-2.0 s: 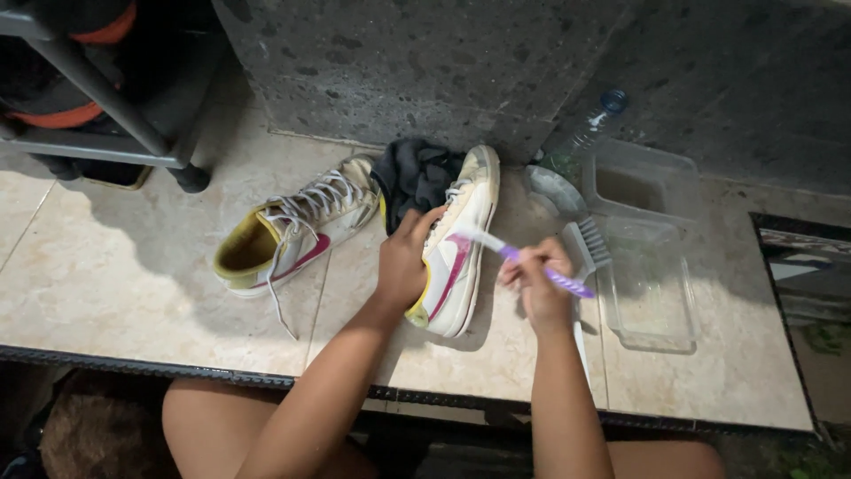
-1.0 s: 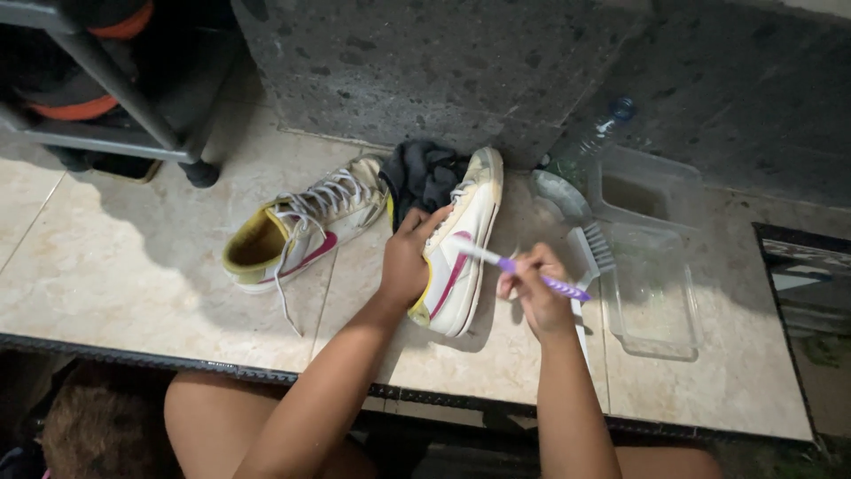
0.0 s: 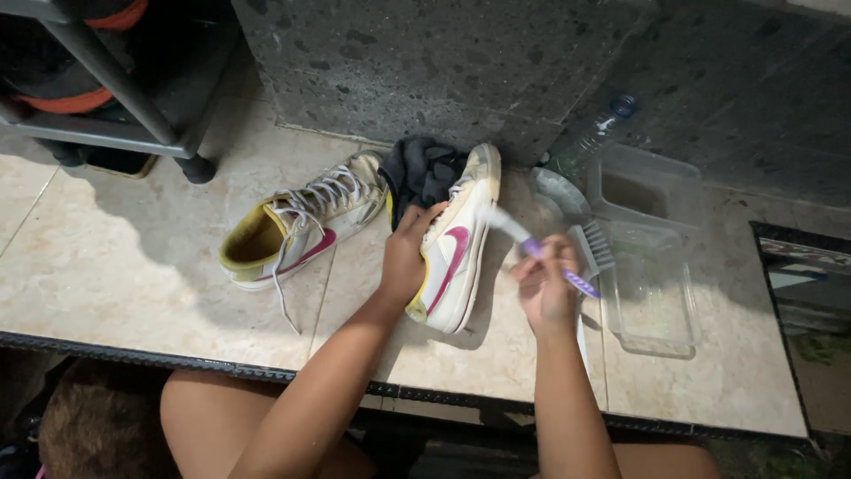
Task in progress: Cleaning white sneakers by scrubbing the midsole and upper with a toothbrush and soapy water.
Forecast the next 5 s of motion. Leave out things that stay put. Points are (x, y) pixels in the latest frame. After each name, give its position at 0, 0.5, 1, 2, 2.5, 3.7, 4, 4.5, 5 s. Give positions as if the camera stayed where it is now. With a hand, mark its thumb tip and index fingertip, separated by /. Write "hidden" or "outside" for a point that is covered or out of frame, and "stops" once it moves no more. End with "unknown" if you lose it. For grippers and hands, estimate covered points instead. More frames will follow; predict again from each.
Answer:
purple and white toothbrush: (539, 253) (565, 228) (565, 224) (571, 229) (577, 234) (508, 257) (505, 258) (509, 271) (513, 270)
right hand: (546, 244)/(547, 245) (563, 242)/(570, 222) (564, 232)/(569, 216) (572, 236)/(576, 219) (583, 244)/(582, 229) (530, 246)/(513, 250) (528, 252)/(513, 253) (510, 271)/(517, 257) (512, 272)/(523, 267)

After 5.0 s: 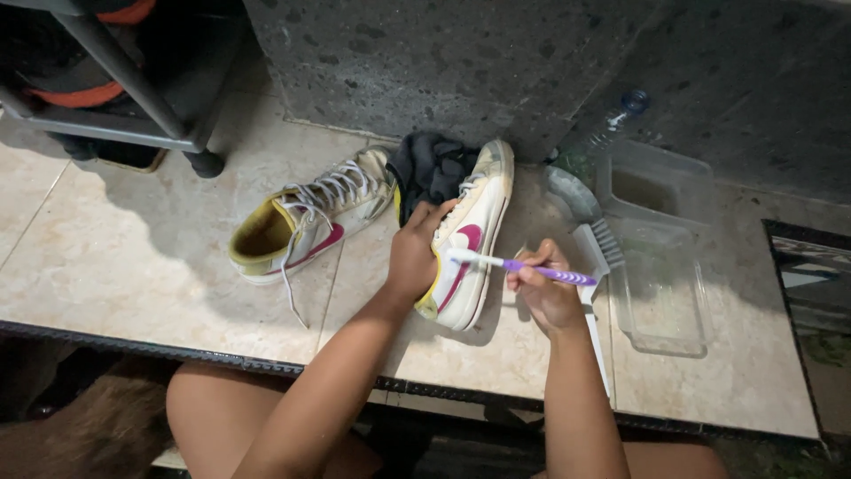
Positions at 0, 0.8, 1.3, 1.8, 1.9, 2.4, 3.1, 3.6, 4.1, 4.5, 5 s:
purple and white toothbrush: (521, 267) (516, 273) (522, 266) (526, 259) (530, 262) (522, 259) (543, 245) (542, 231) (587, 231) (589, 226) (600, 232)
right hand: (521, 269)/(532, 265) (519, 270)/(526, 269) (523, 264)/(532, 264) (524, 258)/(538, 260) (524, 257)/(534, 260) (518, 253)/(533, 260) (539, 241)/(553, 247) (544, 231)/(549, 229) (585, 239)/(599, 231) (592, 230)/(595, 229) (600, 235)/(605, 232)

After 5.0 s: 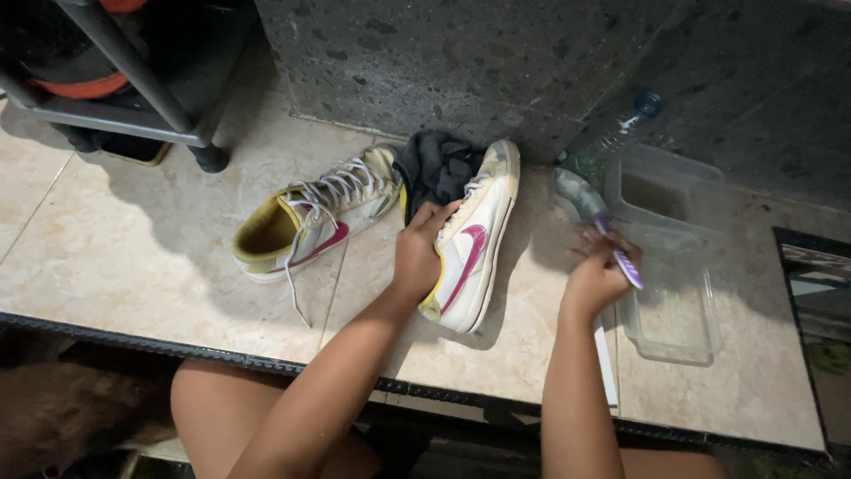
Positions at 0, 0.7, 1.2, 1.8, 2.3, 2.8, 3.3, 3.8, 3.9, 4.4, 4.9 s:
purple and white toothbrush: (609, 237) (528, 249) (530, 253) (529, 265) (527, 260) (531, 267) (530, 260) (538, 253) (519, 262) (516, 274) (518, 273)
left hand: (468, 240)/(457, 201) (449, 222)/(454, 197) (454, 226)/(453, 198) (458, 228)/(456, 197) (462, 228)/(459, 198) (470, 235)/(460, 199) (475, 239)/(465, 200) (472, 238)/(466, 198) (472, 239)/(467, 199) (466, 238)/(467, 200) (460, 234)/(471, 194)
right hand: (609, 240)/(614, 237) (539, 238)/(534, 242) (550, 243)/(540, 246) (541, 247)/(532, 257) (541, 241)/(530, 253) (541, 249)/(536, 259) (545, 245)/(537, 251) (553, 240)/(542, 244) (527, 245)/(518, 255) (525, 257)/(519, 267) (526, 252)/(519, 264)

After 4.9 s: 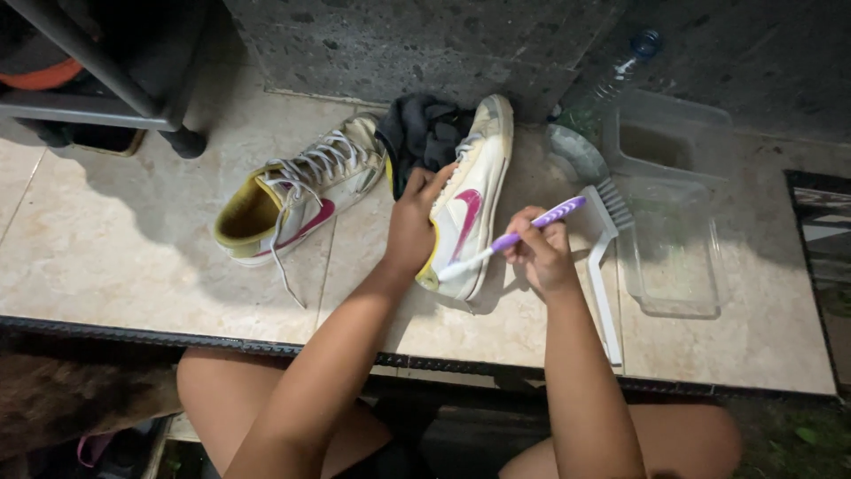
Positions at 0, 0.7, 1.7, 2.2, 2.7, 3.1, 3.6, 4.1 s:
white sneaker with pink swoosh: (468, 202) (461, 201) (451, 201) (458, 202) (468, 203) (466, 204) (456, 200) (448, 196)
purple and white toothbrush: (512, 238) (524, 218) (534, 210) (586, 206) (686, 144) (659, 154) (667, 173) (530, 216)
left hand: (449, 202)/(456, 159) (458, 203)/(447, 165) (450, 201)/(441, 167) (457, 204)/(445, 166) (458, 192)/(454, 163) (465, 202)/(453, 162) (455, 197)/(443, 160) (447, 190)/(438, 155)
right hand: (519, 216)/(513, 229) (536, 198)/(526, 207) (536, 213)/(545, 211) (588, 210)/(609, 200) (684, 137)/(689, 133) (652, 149)/(661, 148) (685, 171)/(683, 179) (540, 222)/(543, 213)

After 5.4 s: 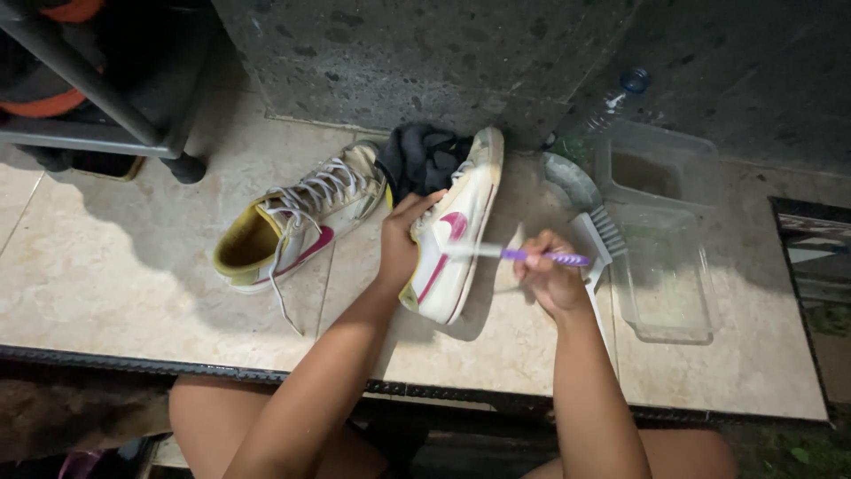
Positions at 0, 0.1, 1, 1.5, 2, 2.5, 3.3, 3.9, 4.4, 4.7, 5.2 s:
white sneaker with pink swoosh: (455, 229) (456, 229) (455, 232) (452, 232) (464, 231) (467, 234) (473, 237) (470, 238) (458, 243) (456, 240) (463, 236)
purple and white toothbrush: (516, 254) (533, 233) (542, 237) (543, 234) (556, 236) (553, 247) (559, 240) (558, 236) (559, 233) (563, 231) (546, 245)
left hand: (453, 228)/(442, 196) (455, 229)/(443, 196) (456, 227)/(444, 193) (452, 223)/(446, 193) (464, 229)/(457, 190) (463, 232)/(459, 205) (451, 231)/(462, 204) (457, 233)/(460, 205) (454, 238)/(454, 204) (455, 237)/(457, 202) (461, 238)/(457, 197)
right hand: (527, 258)/(538, 253) (539, 240)/(546, 237) (543, 239)/(551, 239) (549, 240)/(551, 235) (558, 233)/(551, 222) (542, 239)/(541, 232) (545, 233)/(548, 229) (549, 230)/(552, 222) (561, 229)/(558, 219) (565, 224)/(562, 222) (539, 239)/(538, 231)

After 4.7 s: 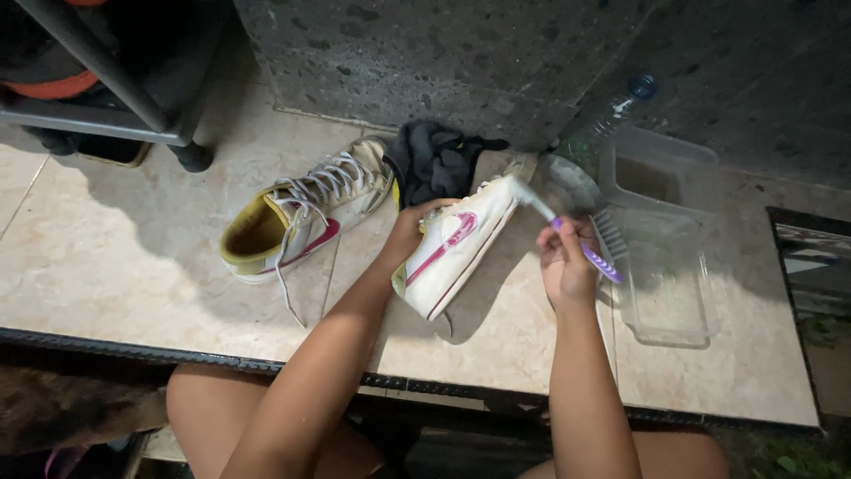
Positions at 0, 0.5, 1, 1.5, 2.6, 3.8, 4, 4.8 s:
white sneaker with pink swoosh: (460, 237) (468, 233) (474, 225) (475, 227) (464, 221) (467, 221) stops
purple and white toothbrush: (566, 232) (549, 244) (538, 252) (532, 254) (524, 257) (531, 260) (610, 241) (689, 199)
left hand: (459, 234)/(462, 200) (467, 235)/(464, 193) (456, 224)/(458, 192) (450, 225)/(462, 193) (461, 220)/(450, 189) (464, 222)/(453, 187) (469, 225)/(458, 185) (467, 218)/(464, 189)
right hand: (568, 224)/(565, 222) (543, 238)/(542, 231) (523, 243)/(524, 244) (520, 246)/(521, 244) (521, 256)/(517, 254) (530, 253)/(526, 253) (609, 223)/(608, 224) (705, 183)/(702, 194)

